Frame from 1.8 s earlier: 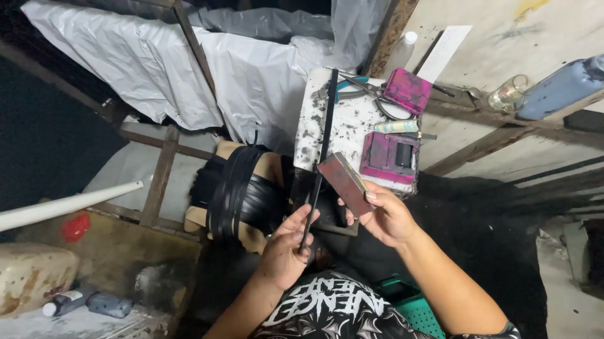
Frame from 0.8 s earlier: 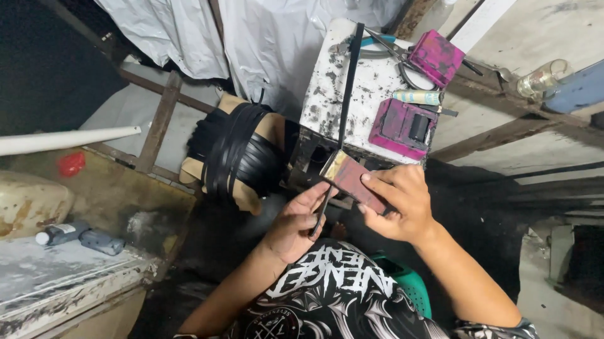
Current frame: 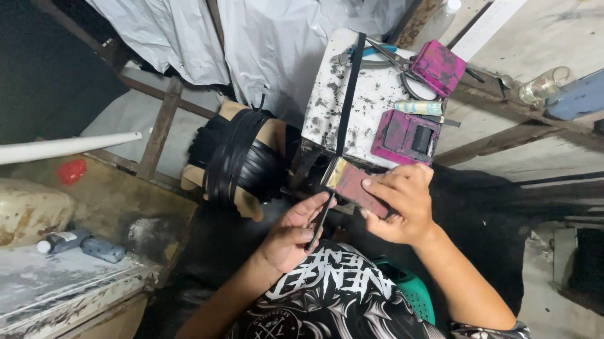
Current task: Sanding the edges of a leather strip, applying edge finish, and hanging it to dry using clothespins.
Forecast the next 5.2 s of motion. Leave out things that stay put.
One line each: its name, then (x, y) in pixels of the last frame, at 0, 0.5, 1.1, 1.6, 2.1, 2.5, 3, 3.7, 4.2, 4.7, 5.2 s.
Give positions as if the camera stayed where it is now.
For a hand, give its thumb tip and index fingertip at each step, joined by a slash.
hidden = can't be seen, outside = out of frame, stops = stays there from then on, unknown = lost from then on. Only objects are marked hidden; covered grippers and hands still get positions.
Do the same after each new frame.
black leather strip: (342, 139) (336, 139) (334, 152) (333, 157) (333, 156) (333, 166) (333, 167) (334, 170) (332, 167) (338, 155) (324, 176)
reddish-brown sanding block: (357, 187) (326, 228) (327, 233) (332, 226) (351, 197) (332, 241) (342, 214) (337, 234) (337, 219) (353, 190) (329, 236)
left hand: (311, 234)/(327, 197) (299, 216)/(314, 208) (295, 233)/(318, 198) (299, 243)/(310, 220) (299, 247)/(316, 210) (304, 255)/(318, 212) (311, 226)/(318, 203) (312, 246)/(321, 207) (308, 218)/(310, 198) (306, 237)/(315, 204) (312, 243)/(311, 212)
right hand: (363, 209)/(366, 186) (341, 251)/(335, 228) (340, 255)/(335, 234) (346, 246)/(339, 227) (359, 221)/(359, 199) (351, 257)/(340, 243) (353, 237)/(349, 215) (349, 254)/(341, 233) (347, 243)/(345, 219) (360, 209)/(360, 189) (343, 255)/(334, 236)

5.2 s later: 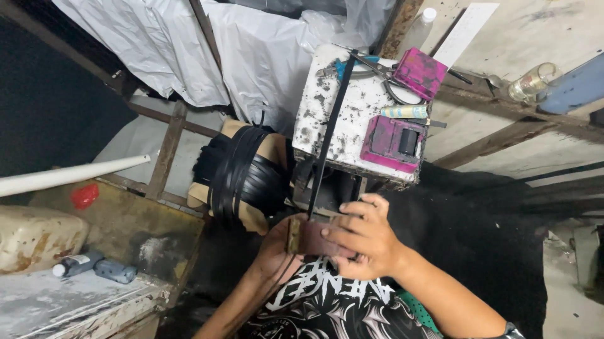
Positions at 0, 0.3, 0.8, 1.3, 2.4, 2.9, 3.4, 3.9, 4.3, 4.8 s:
black leather strip: (317, 184) (321, 185) (323, 181) (324, 163) (320, 182) (327, 163) (324, 175) (320, 185) stops
reddish-brown sanding block: (321, 239) (321, 243) (326, 218) (342, 188) (322, 228) (334, 193) (332, 198) (327, 212) stops
left hand: (308, 249)/(307, 219) (304, 230)/(314, 200) (301, 241)/(313, 228) (296, 248)/(310, 215) (299, 245)/(310, 210) (305, 228)/(313, 203) (301, 238)/(311, 211) (305, 227)/(310, 216) (307, 223)/(305, 211) (302, 235)/(309, 221)
right hand: (335, 257)/(326, 239) (335, 261)/(326, 243) (337, 240)/(335, 220) (349, 206)/(349, 188) (336, 248)/(329, 229) (340, 218)/(339, 193) (344, 217)/(340, 199) (337, 234)/(333, 212) (336, 238)/(333, 219) (337, 237)/(333, 218)

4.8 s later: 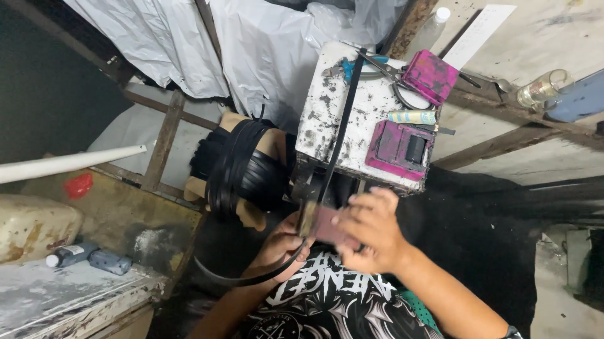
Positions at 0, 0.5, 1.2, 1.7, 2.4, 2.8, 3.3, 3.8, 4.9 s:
black leather strip: (323, 192) (328, 175) (322, 211) (328, 191) (324, 208) (328, 199) (322, 208) (322, 201) (318, 205)
reddish-brown sanding block: (331, 225) (337, 203) (350, 196) (335, 221) (355, 195) (337, 234) (350, 196) (326, 241) (344, 194)
left hand: (303, 240)/(311, 226) (307, 228)/(311, 213) (305, 247)/(319, 212) (310, 233)/(316, 217) (308, 250)/(318, 213) (307, 247)/(318, 222) (310, 235)/(318, 207) (296, 242)/(315, 213) (302, 248)/(314, 207)
right hand: (340, 247)/(337, 227) (348, 225)/(347, 206) (357, 218)/(357, 197) (343, 243)/(340, 221) (360, 213)/(362, 196) (349, 255)/(341, 236) (353, 218)/(354, 194) (340, 258)/(331, 240) (349, 212)/(351, 193)

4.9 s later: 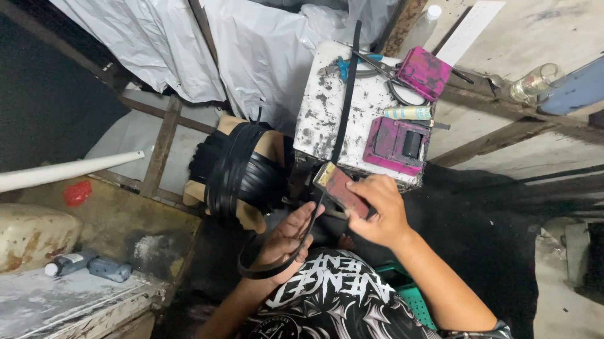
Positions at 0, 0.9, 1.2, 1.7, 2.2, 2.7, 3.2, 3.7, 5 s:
black leather strip: (318, 202) (317, 204) (318, 206) (319, 200) (317, 203) (319, 196) (311, 223) (300, 234) (308, 220)
reddish-brown sanding block: (343, 190) (346, 192) (344, 195) (325, 231) (344, 190) (326, 226) (337, 208) (330, 211) (340, 189)
left hand: (303, 246)/(314, 205) (303, 237)/(314, 201) (301, 240)/(314, 203) (300, 241)/(312, 209) (306, 228)/(317, 201) (301, 233)/(314, 199) (304, 230)/(312, 215) (303, 234)/(309, 211) (301, 234)/(311, 201)
right hand: (349, 208)/(350, 189) (352, 212)/(352, 191) (351, 215)/(348, 192) (336, 248)/(331, 229) (348, 212)/(349, 189) (336, 244)/(333, 227) (346, 228)/(345, 211) (338, 230)/(337, 210) (345, 206)/(345, 185)

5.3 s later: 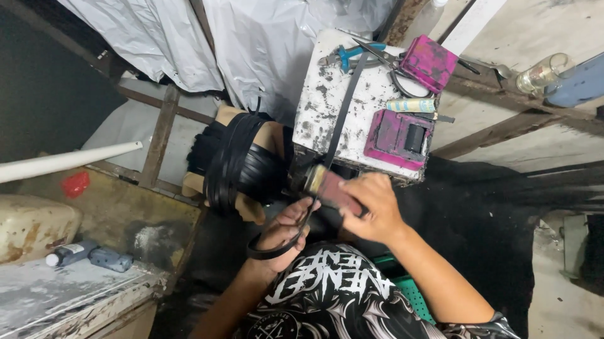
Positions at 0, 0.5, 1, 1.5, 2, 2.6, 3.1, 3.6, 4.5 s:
black leather strip: (306, 219) (307, 218) (304, 227) (297, 229) (301, 226) (285, 233) (303, 220) (298, 226) (296, 226)
reddish-brown sanding block: (336, 192) (336, 192) (329, 205) (327, 216) (330, 200) (321, 220) (338, 182) (334, 191) (326, 207)
left hand: (299, 230)/(310, 201) (305, 219)/(314, 194) (301, 226)/(312, 201) (305, 214)/(312, 199) (302, 219)/(313, 189) (306, 206)/(314, 186) (304, 216)/(313, 190) (300, 221)/(311, 192) (305, 214)/(310, 192)
right hand: (340, 209)/(341, 190) (340, 213)/(340, 193) (339, 225)/(336, 204) (334, 230)/(332, 208) (336, 215)/(335, 194) (327, 236)/(323, 217) (338, 209)/(338, 190) (337, 208)/(338, 189) (331, 227)/(330, 207)

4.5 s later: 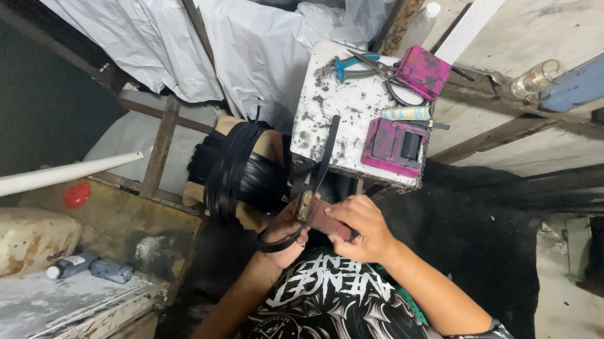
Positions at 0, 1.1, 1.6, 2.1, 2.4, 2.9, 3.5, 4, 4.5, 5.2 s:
black leather strip: (295, 236) (299, 242) (292, 244) (298, 245) (296, 246) (292, 244) (296, 243) (303, 244) (288, 256) (295, 264)
reddish-brown sanding block: (325, 217) (337, 203) (329, 221) (345, 199) (344, 203) (334, 225) (337, 220) (356, 203) (330, 246) (339, 218)
left hand: (304, 224)/(309, 202) (306, 232)/(316, 199) (308, 228)/(314, 209) (309, 233)/(320, 199) (306, 235)/(320, 200) (309, 230)/(318, 207) (310, 229)/(322, 202) (309, 238)/(322, 207) (309, 229)/(323, 192) (309, 249)/(325, 214)
right hand: (331, 236)/(328, 217) (348, 224)/(346, 203) (340, 242)/(335, 220) (357, 222)/(355, 199) (356, 226)/(354, 203) (347, 247)/(343, 224) (350, 245)/(346, 221) (369, 227)/(366, 205) (344, 264)/(338, 244) (354, 244)/(352, 218)

